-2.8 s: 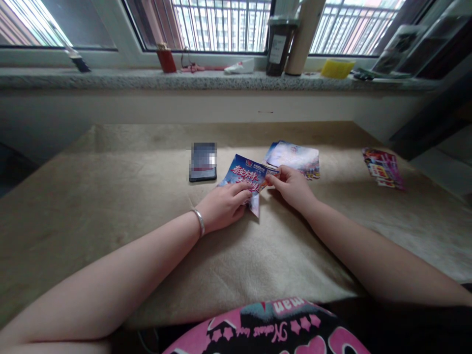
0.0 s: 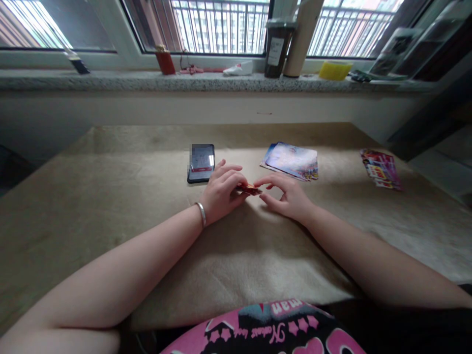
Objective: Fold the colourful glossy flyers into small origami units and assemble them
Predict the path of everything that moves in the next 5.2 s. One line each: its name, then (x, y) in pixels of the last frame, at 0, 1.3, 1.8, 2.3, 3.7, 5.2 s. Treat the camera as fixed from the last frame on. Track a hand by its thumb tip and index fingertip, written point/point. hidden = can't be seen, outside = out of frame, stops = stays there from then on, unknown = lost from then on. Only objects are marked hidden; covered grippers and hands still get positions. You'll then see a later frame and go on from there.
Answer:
colourful folded glossy flyer: (249, 188) (255, 178) (254, 178) (255, 178) (254, 181) (252, 186)
left hand: (249, 191)/(246, 187) (246, 188)/(246, 183) (246, 188)/(245, 187) (246, 187)/(246, 187) (245, 186)/(246, 184) (249, 194)/(248, 198)
right hand: (259, 196)/(253, 189) (264, 188)/(260, 183) (263, 188)/(260, 185) (262, 188)/(260, 188) (263, 188)/(263, 191) (257, 195)/(255, 196)

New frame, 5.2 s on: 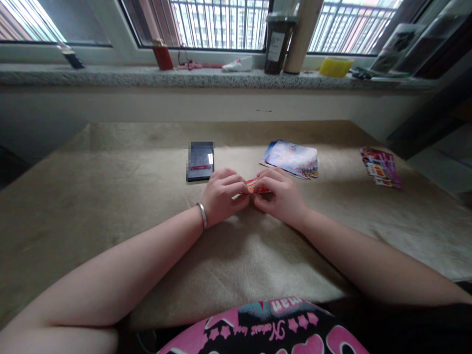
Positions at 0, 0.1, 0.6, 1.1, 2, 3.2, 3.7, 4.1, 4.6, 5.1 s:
colourful folded glossy flyer: (251, 185) (251, 185) (253, 185) (253, 185) (255, 172) (254, 180) (250, 181) stops
left hand: (248, 193)/(248, 197) (248, 193)/(247, 197) (245, 190)/(243, 195) (245, 191)/(243, 195) (235, 176)/(238, 172) (240, 194)/(248, 186) (235, 183)/(233, 182) (245, 196)/(244, 196) (248, 210)/(256, 204) (246, 210)/(256, 205)
right hand: (257, 194)/(255, 195) (258, 194)/(257, 195) (263, 190)/(262, 193) (264, 191)/(264, 193) (267, 182)/(266, 187) (266, 186)/(263, 189) (268, 198)/(266, 202) (270, 198)/(266, 201) (266, 194)/(263, 195) (266, 188)/(263, 188)

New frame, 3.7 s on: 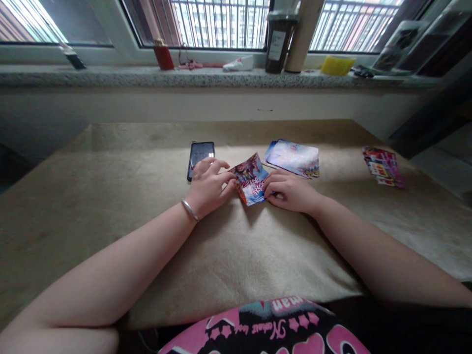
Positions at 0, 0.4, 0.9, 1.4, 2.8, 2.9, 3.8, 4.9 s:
left hand: (235, 182)/(234, 181) (246, 195)/(244, 194) (248, 208)/(256, 203) (247, 209)/(257, 203) (246, 209)/(258, 202) (247, 209)/(258, 203) (249, 206)/(260, 206) (250, 215)/(256, 187)
right hand: (269, 197)/(267, 201) (271, 197)/(267, 200) (267, 192)/(264, 194) (267, 186)/(264, 187) (267, 190)/(263, 190) (266, 189)/(262, 190) (267, 178)/(266, 179) (264, 175)/(272, 175)

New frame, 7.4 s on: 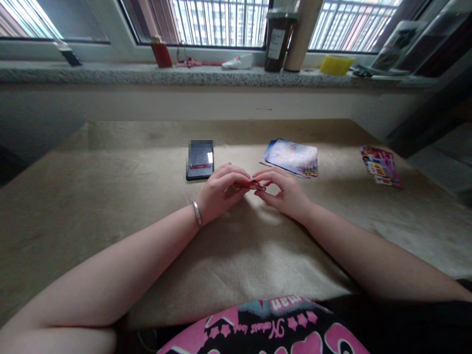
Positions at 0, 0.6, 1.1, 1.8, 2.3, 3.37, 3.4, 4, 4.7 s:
colourful folded glossy flyer: (249, 185) (249, 178) (252, 172) (253, 173) (254, 175) (253, 176) (253, 175) (252, 176) (251, 181)
right hand: (257, 194)/(254, 185) (258, 187)/(252, 182) (264, 184)/(257, 182) (263, 185)/(259, 185) (264, 184)/(261, 181) (263, 184)/(260, 186) (262, 184)/(260, 187) (259, 188)/(257, 191) (256, 191)/(253, 192)

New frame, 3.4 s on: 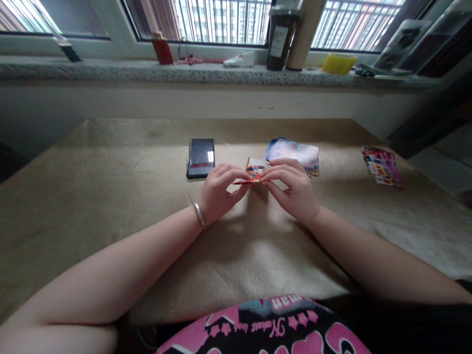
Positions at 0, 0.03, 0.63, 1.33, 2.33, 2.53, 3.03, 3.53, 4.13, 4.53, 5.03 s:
left hand: (250, 184)/(250, 182) (251, 185)/(251, 183) (252, 187)/(253, 187) (252, 189)/(249, 191) (251, 190)/(247, 194) (252, 190)/(247, 194) (252, 189)/(245, 188) (241, 177)/(242, 177) (241, 185)/(243, 186) (241, 191)/(247, 190) (244, 192)/(246, 183)
right hand: (265, 182)/(263, 185) (265, 183)/(262, 186) (261, 187)/(260, 189) (259, 190)/(256, 191) (264, 190)/(262, 190) (264, 189)/(263, 189) (266, 184)/(264, 186) (267, 180)/(267, 182) (267, 181)/(263, 180) (268, 180)/(263, 174) (267, 194)/(266, 194)

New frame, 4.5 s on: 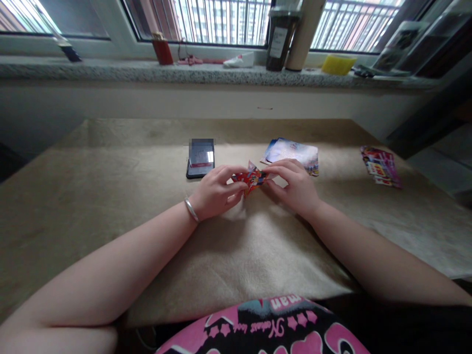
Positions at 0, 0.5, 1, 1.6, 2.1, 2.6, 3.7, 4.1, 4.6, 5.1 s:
left hand: (241, 190)/(247, 190) (244, 191)/(246, 182) (242, 190)/(245, 187) (245, 194)/(243, 197) (249, 208)/(256, 203) (248, 210)/(256, 208) (248, 212)/(259, 207) (248, 212)/(264, 206) (249, 212)/(264, 200) (249, 212)/(264, 199)
right hand: (267, 180)/(263, 174) (267, 193)/(265, 193) (269, 198)/(266, 199) (267, 199)/(266, 201) (271, 196)/(266, 198) (269, 195)/(264, 197) (266, 185)/(263, 187) (270, 179)/(268, 180) (271, 174)/(269, 175) (269, 174)/(271, 162)

